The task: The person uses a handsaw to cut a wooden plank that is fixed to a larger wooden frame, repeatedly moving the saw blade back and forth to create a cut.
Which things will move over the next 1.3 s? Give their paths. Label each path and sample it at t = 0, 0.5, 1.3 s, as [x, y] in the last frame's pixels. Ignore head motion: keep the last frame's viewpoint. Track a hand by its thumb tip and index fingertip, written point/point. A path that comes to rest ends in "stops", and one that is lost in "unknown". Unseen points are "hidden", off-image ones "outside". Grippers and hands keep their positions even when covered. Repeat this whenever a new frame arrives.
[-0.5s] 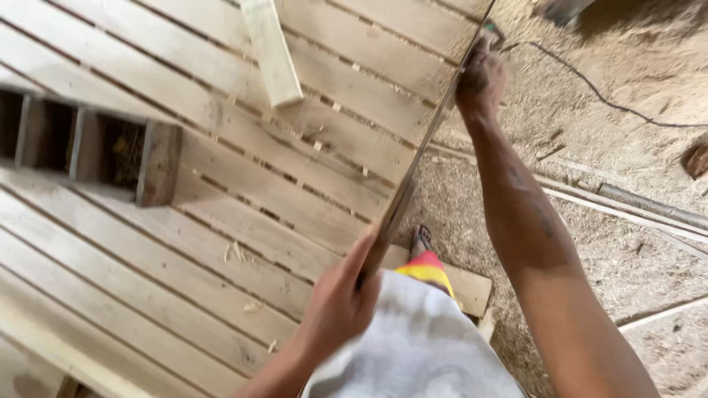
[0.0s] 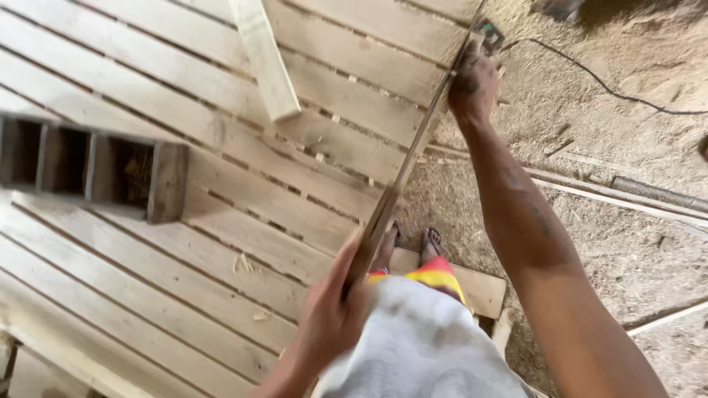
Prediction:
handsaw with dark wooden handle: [412, 155] [405, 161] [452, 41]
left hand: [371, 249]/[366, 204] [368, 256]/[362, 210] [421, 131]/[411, 82]

